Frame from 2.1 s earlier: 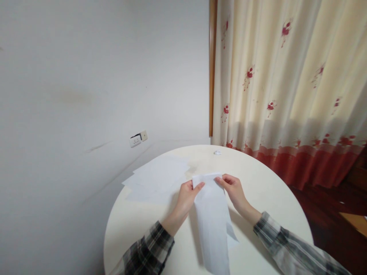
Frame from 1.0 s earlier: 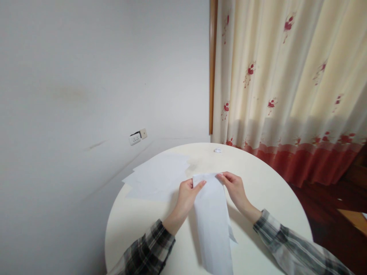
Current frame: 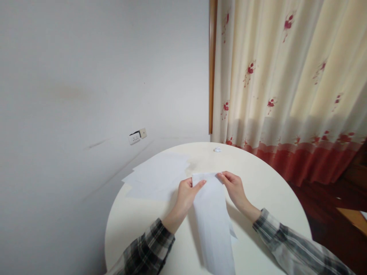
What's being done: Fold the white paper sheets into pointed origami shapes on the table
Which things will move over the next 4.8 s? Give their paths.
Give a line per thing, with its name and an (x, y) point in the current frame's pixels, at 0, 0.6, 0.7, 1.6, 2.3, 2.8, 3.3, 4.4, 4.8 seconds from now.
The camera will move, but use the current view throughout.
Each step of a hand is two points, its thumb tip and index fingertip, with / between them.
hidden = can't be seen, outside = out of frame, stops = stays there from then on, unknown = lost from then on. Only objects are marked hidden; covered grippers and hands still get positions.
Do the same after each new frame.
folded white paper sheet: (213, 221) (213, 221) (213, 221) (204, 194) (210, 203) (208, 206) (205, 196) (207, 199) (207, 199)
left hand: (206, 181)/(205, 182) (195, 174)/(195, 182) (194, 173)/(195, 182) (192, 175)/(191, 174) (193, 194)/(194, 189) (199, 194)/(197, 199) (194, 189)/(194, 192) (196, 190)/(194, 195) (196, 191)/(193, 196)
right hand: (218, 175)/(218, 182) (217, 174)/(217, 181) (217, 174)/(216, 181) (209, 194)/(209, 194) (219, 193)/(223, 194) (219, 188)/(220, 186) (223, 176)/(226, 175) (224, 174)/(229, 176) (223, 173)/(229, 176)

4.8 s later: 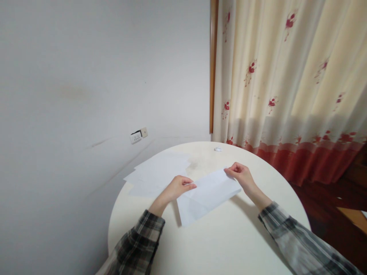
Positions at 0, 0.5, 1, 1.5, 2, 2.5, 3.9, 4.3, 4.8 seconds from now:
folded white paper sheet: (208, 196) (208, 196) (207, 201) (208, 202) (207, 201) (205, 202) (206, 208) (209, 202) (214, 204)
left hand: (197, 187)/(194, 192) (197, 187)/(193, 193) (195, 191)/(192, 196) (198, 195)/(202, 183) (206, 200)/(215, 194) (212, 213)/(216, 193) (215, 212)/(214, 197) (211, 192)/(205, 192) (220, 204)/(221, 192)
right hand: (225, 170)/(231, 173) (225, 171)/(231, 173) (222, 176)/(227, 174) (224, 184)/(221, 178) (223, 184)/(221, 179) (214, 202)/(209, 197) (236, 224)/(234, 201) (214, 194)/(216, 178) (219, 189)/(217, 178)

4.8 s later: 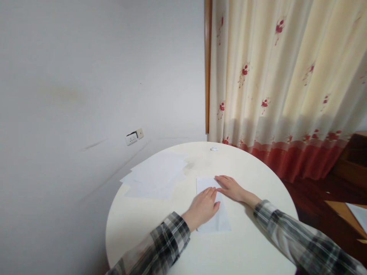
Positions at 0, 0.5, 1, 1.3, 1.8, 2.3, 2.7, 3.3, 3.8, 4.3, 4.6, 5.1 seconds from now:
folded white paper sheet: (212, 203) (216, 204) (215, 203) (215, 203) (216, 203) (217, 201) (219, 202) (223, 208) stops
left hand: (219, 203)/(219, 192) (226, 204)/(222, 189) (229, 214)/(229, 201) (234, 226)/(235, 210) (248, 256)/(245, 228) (246, 252)/(242, 226) (253, 260)/(242, 222) outside/(256, 234) (232, 201)/(232, 201) (231, 204)/(232, 204) (233, 207)/(234, 208) (238, 223)/(240, 227)
right hand: (217, 189)/(215, 178) (219, 183)/(218, 175) (219, 182)/(217, 176) (219, 182)/(217, 176) (220, 182)/(217, 176) (223, 180)/(218, 175) (212, 197)/(207, 184) (215, 180)/(215, 173) (215, 179)/(216, 173) unknown

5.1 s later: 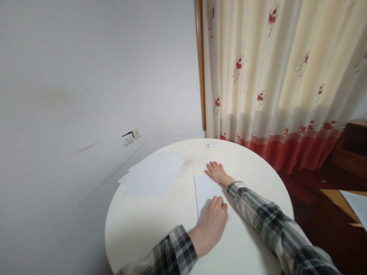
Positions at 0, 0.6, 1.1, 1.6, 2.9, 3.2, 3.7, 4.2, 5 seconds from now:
folded white paper sheet: (210, 196) (211, 197) (198, 192) (198, 195) (197, 201) (198, 201) (202, 189) (199, 184) (197, 184)
left hand: (224, 209)/(226, 214) (233, 231)/(235, 234) (205, 203)/(208, 200) (207, 208)/(211, 196) (208, 214)/(214, 203) (209, 214)/(214, 204) (193, 200)/(206, 198) (194, 194)/(199, 193) (191, 180)/(193, 179)
right hand: (206, 171)/(207, 166) (206, 171)/(207, 166) (203, 180)/(201, 170) (213, 192)/(204, 174) (215, 185)/(211, 169) (217, 171)/(217, 164) (218, 164)/(217, 164) (216, 164)/(214, 163) (200, 178)/(197, 176)

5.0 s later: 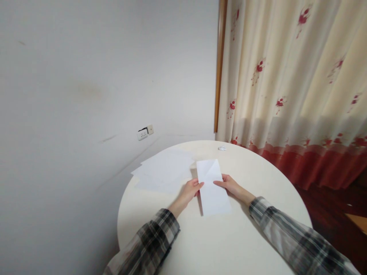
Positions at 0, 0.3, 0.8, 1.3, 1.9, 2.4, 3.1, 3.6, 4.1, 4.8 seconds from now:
left hand: (206, 183)/(207, 183) (202, 184)/(203, 183) (201, 180)/(200, 179) (207, 184)/(206, 178) (205, 177)/(205, 174) (203, 176)/(203, 179) (204, 177)/(205, 177) (203, 177)/(204, 178) (203, 177)/(204, 180) (200, 177)/(201, 180)
right hand: (215, 183)/(211, 180) (217, 183)/(214, 182) (219, 182)/(213, 180) (214, 186)/(212, 186) (215, 182)/(214, 180) (214, 183)/(212, 181) (217, 179)/(216, 181) (219, 177)/(223, 182) (220, 175)/(221, 178) (217, 177)/(219, 184)

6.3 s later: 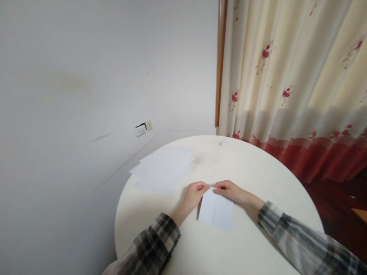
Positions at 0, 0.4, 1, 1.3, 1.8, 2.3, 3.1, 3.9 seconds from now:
left hand: (210, 187)/(210, 192) (205, 188)/(204, 190) (205, 195)/(213, 192) stops
right hand: (214, 191)/(219, 198) (217, 188)/(217, 189) (220, 194)/(214, 194) (220, 194)/(214, 194) (221, 194)/(215, 193) (221, 194)/(215, 194) (219, 193)/(212, 192) (223, 193)/(216, 192)

